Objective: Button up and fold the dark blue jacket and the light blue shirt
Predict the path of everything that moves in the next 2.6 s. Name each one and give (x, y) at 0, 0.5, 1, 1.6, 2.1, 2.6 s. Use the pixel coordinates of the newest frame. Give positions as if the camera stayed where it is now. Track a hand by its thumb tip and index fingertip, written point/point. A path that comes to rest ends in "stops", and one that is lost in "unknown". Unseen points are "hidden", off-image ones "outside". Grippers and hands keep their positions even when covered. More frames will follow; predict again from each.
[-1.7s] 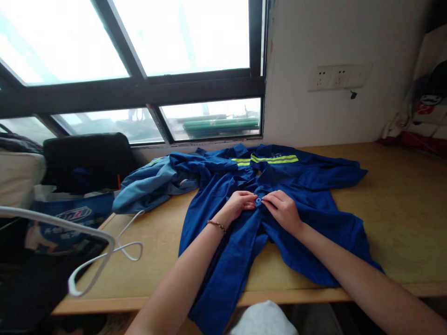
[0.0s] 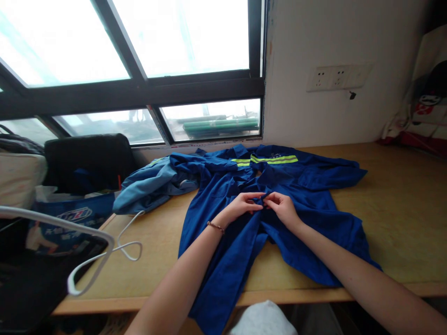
dark blue jacket with reflective stripes: (261, 207) (262, 207) (265, 207) (261, 206) (266, 210) (179, 120)
left hand: (263, 209)/(265, 196) (265, 214)/(263, 192) (259, 210)/(261, 192) (253, 205)/(236, 177) (258, 202)/(266, 194) (155, 118)/(147, 113)
right hand: (264, 200)/(264, 201) (263, 200)/(264, 203) (277, 188)/(276, 189) (269, 209)/(268, 190) (278, 202)/(267, 203) (292, 186)/(284, 189)

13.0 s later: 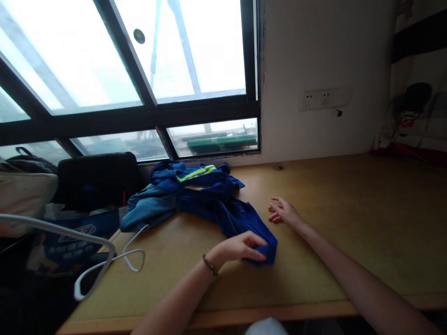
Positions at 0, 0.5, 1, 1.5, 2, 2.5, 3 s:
dark blue jacket with reflective stripes: (213, 200) (252, 210) (273, 205) (274, 211) (275, 217) (273, 227) (287, 253)
left hand: (269, 260)/(270, 259) (259, 230)/(264, 228) (236, 218)/(233, 207) (229, 214)/(231, 210) (216, 206)/(218, 209) (236, 213)/(227, 204) (203, 224)/(203, 221)
right hand: (271, 204)/(270, 199) (276, 205)/(273, 202) (366, 186)/(380, 174) (292, 206)/(290, 196) (315, 192)/(312, 188) (297, 203)/(305, 199) (330, 228)/(321, 224)

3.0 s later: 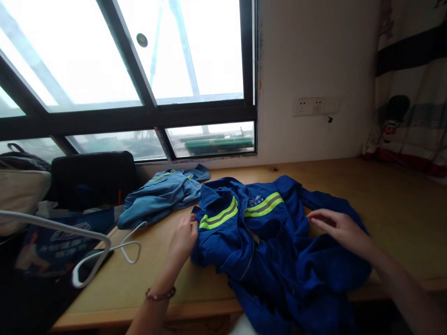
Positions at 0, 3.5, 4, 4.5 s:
dark blue jacket with reflective stripes: (276, 244) (297, 252) (296, 251) (290, 252)
left hand: (200, 221)/(200, 218) (286, 312)/(280, 283) (278, 270)/(278, 243) (265, 270)/(264, 238)
right hand: (315, 223)/(308, 220) (367, 303)/(364, 279) unknown

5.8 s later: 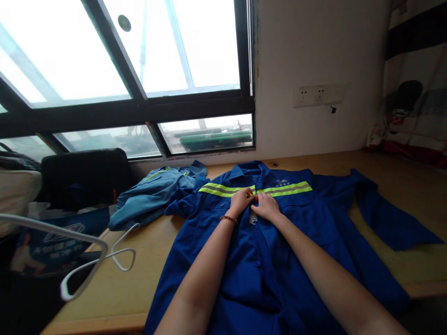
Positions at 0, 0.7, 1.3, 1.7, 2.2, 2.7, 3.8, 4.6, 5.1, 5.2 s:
dark blue jacket with reflective stripes: (265, 247) (267, 248) (268, 249) (266, 248) (266, 248) (265, 246) (268, 237) (268, 241) stops
left hand: (254, 197)/(253, 195) (254, 196)/(252, 197) (255, 197)/(252, 198) (254, 195)/(250, 197) (252, 197)/(245, 191) (253, 195)/(250, 186) (253, 212)/(255, 208) (254, 205)/(252, 205) stops
right hand: (254, 205)/(258, 201) (266, 184)/(263, 186) (256, 195)/(255, 195) (255, 199)/(254, 196) (254, 198)/(252, 191) (252, 204)/(251, 197) (262, 197)/(261, 199) (259, 203)/(256, 203) stops

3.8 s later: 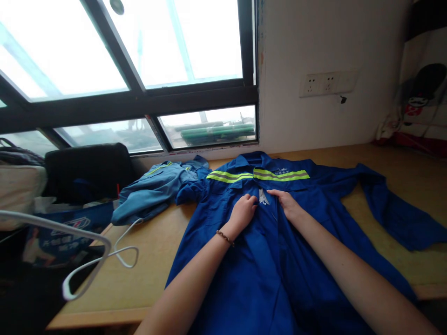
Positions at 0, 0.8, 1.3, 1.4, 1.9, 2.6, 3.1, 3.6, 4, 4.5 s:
dark blue jacket with reflective stripes: (272, 234) (272, 238) (272, 238) (272, 239) (272, 239) (271, 239) (271, 237) (266, 221) stops
left hand: (257, 208)/(259, 204) (257, 201)/(255, 201) (259, 203)/(255, 203) (259, 203)/(255, 203) (258, 201)/(253, 201) (256, 205)/(248, 198) (259, 204)/(251, 199) (255, 189)/(251, 184) (256, 190)/(254, 184) (255, 191)/(255, 179)
right hand: (266, 193)/(265, 195) (263, 199)/(260, 199) (261, 200)/(259, 199) (260, 201)/(259, 199) (259, 205)/(260, 204) (259, 205)/(254, 197) (268, 198)/(267, 189) (265, 181)/(264, 177) (259, 207)/(258, 205) (258, 212)/(261, 207)

